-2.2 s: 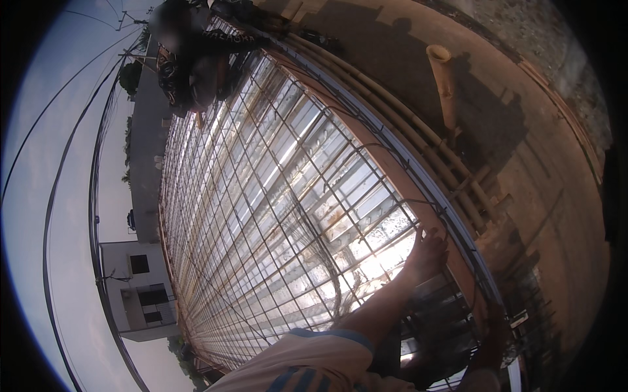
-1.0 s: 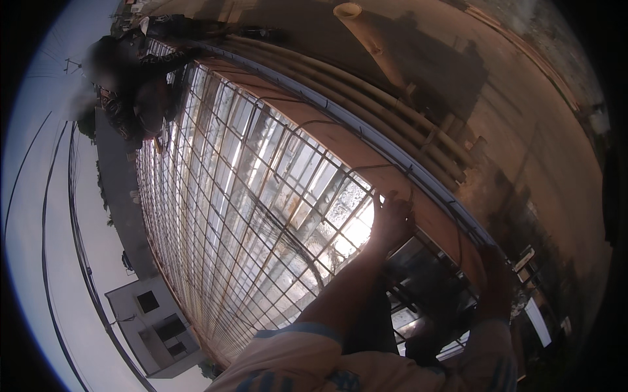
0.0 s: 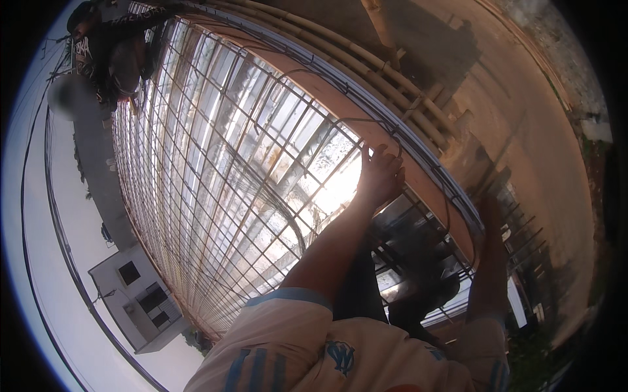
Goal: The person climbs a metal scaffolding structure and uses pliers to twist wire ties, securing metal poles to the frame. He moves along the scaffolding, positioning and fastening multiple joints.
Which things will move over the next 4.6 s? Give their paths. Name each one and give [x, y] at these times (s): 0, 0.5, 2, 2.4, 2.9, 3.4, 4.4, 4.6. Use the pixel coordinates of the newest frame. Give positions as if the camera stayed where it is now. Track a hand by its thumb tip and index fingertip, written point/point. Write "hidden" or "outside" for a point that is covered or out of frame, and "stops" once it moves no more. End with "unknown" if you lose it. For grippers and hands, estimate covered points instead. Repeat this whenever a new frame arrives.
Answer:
bundle of thin tie wires: [280, 206] [280, 206] [294, 198] [299, 204] [299, 219] [307, 219] [318, 250] [322, 242]
pliers with black and orange handles: [386, 265] [377, 231] [385, 232] [386, 234] [388, 232] [390, 231] [448, 314] [478, 323]
left hand: [402, 169]/[399, 159] [283, 212]/[265, 208] [324, 215]/[302, 210] [322, 219]/[302, 210] [290, 230]/[285, 225] [324, 244]/[309, 240] [325, 296]/[322, 287] [332, 294]/[329, 284]
right hand: [480, 199]/[483, 197] [386, 235]/[397, 225] [392, 251]/[400, 241] [397, 251]/[402, 239] [395, 255]/[404, 238] [396, 254]/[404, 238] [448, 357]/[465, 342] [469, 370]/[487, 357]

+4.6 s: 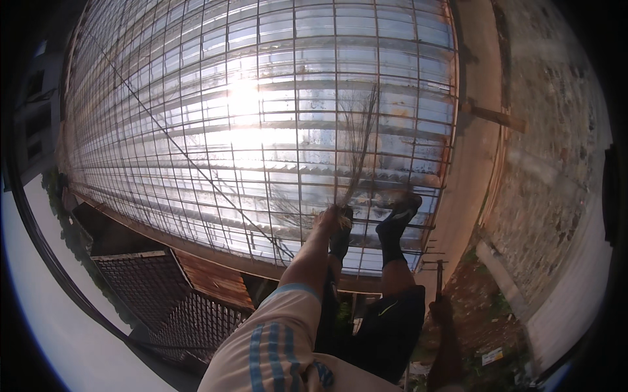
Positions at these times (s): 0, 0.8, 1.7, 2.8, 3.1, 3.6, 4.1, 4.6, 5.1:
bundle of thin tie wires: [355, 176] [240, 128] [109, 137] [97, 120] [95, 124] [75, 121] [61, 111] [58, 100] [54, 103]
pliers with black and orange handles: [440, 280] [460, 222] [359, 54] outside outside outside outside [78, 11] hidden
left hand: [342, 220]/[338, 210] [217, 187]/[219, 193] [118, 144]/[124, 147] [97, 118]/[101, 118] [88, 125]/[91, 122] [66, 124]/[69, 122] [52, 115]/[58, 113] [52, 106]/[57, 104] [49, 105]/[53, 103]
right hand: [431, 304]/[437, 300] [462, 248]/[466, 242] [360, 69]/[370, 68] outside outside outside outside [80, 13]/[84, 9] unknown

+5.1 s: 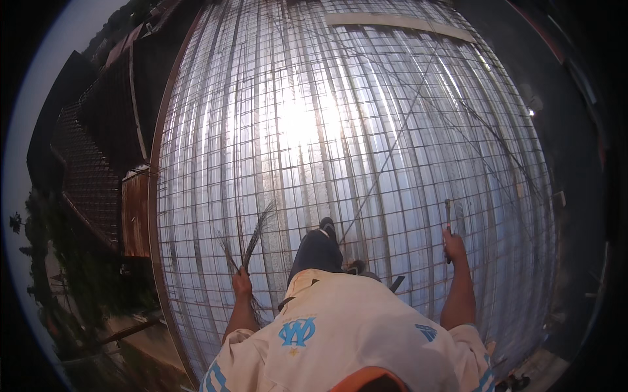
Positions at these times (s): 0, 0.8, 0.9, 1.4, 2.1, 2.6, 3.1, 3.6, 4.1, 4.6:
bundle of thin tie wires: [248, 255] [274, 87] [281, 80] [300, 51] [303, 8] outside outside outside outside outside
pliers with black and orange handles: [448, 221] [437, 90] [434, 78] [420, 35] [424, 39] [411, 13] outside outside outside outside
left hand: [242, 265]/[246, 273] [266, 94]/[268, 106] [271, 89]/[273, 101] [292, 61]/[294, 73] [298, 13]/[301, 20] outside/[314, 2] [310, 0]/[317, 4] outside outside [229, 2]/[230, 7]
right hand: [445, 233]/[446, 245] [413, 164]/[415, 177] [415, 150]/[417, 162] [420, 38]/[427, 46] [418, 37]/[423, 45] [410, 13]/[415, 17] outside outside outside outside

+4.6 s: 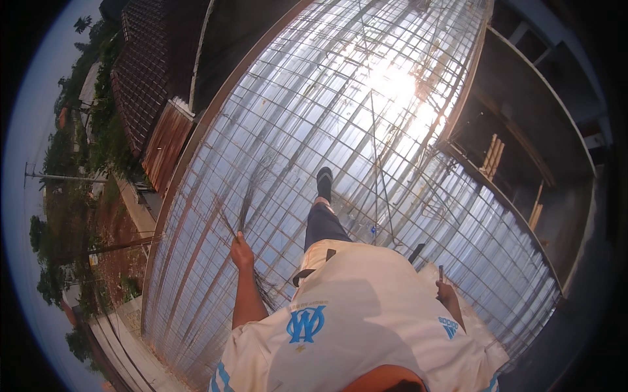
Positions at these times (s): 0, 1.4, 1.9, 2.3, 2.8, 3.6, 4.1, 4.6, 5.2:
bundle of thin tie wires: [243, 214] [286, 166] [286, 166] [286, 166] [286, 166] [286, 166] [286, 166] hidden hidden
pliers with black and orange handles: [441, 277] [404, 216] [400, 169] [375, 144] [352, 135] [331, 88] [341, 144] [385, 169] [388, 167]
left hand: [238, 233]/[240, 240] [306, 166]/[296, 171] [326, 93]/[319, 97] [318, 68]/[313, 73] [339, 46]/[334, 48] [377, 24]/[374, 23] [362, 28]/[358, 30] [417, 106]/[418, 106] [419, 138]/[420, 139]
right hand: [436, 281]/[435, 289] [387, 238]/[388, 244] [368, 192]/[369, 199] [335, 161]/[333, 168] [311, 136]/[310, 143] [304, 76]/[299, 78] [323, 133]/[316, 140] [371, 168]/[372, 175] [376, 175]/[372, 179]

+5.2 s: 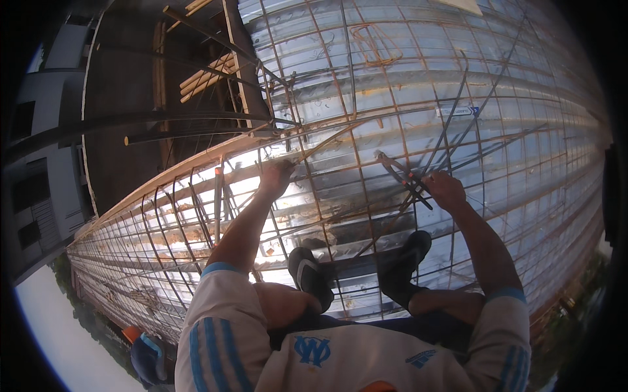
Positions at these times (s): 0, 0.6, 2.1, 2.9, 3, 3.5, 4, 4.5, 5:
loose steel rebar rod: hidden hidden [387, 24] [39, 116] [25, 135] hidden [345, 52] [362, 165] [303, 208]
short piece of tie wire: hidden hidden hidden [423, 57] [431, 56] [413, 77] [520, 58] [420, 102] [329, 170]
left hand: [292, 169]/[291, 167] [283, 199]/[281, 185] [398, 47]/[345, 4] unknown
right hand: [427, 181]/[434, 181] [371, 108]/[371, 111] [397, 155]/[392, 152] [413, 76]/[405, 88] [418, 80]/[409, 91] [396, 95]/[395, 108] [518, 55]/[496, 64] [432, 108]/[427, 129] [354, 183]/[351, 170]

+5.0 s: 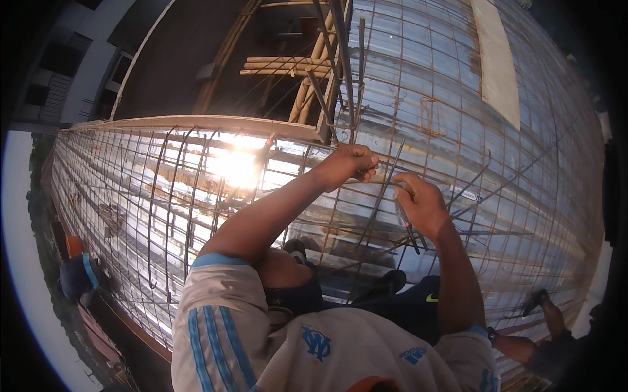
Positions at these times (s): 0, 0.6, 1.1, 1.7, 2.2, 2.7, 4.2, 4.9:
short piece of tie wire: [385, 176] [326, 123] [335, 121] [331, 127] [332, 125] [328, 125] [338, 128] [340, 133]
left hand: [378, 158]/[375, 167] [309, 116]/[310, 106] [326, 118]/[331, 118] [315, 132]/[320, 128] [317, 132]/[324, 131] [319, 126]/[324, 129] [333, 126]/[330, 129] [342, 138]/[340, 130]
right hand: [399, 191]/[398, 183] [342, 144]/[346, 136] [345, 126]/[344, 120] [348, 133]/[349, 125] [345, 136]/[346, 127] [338, 129]/[342, 128] [338, 139]/[341, 138] [335, 144]/[339, 138]

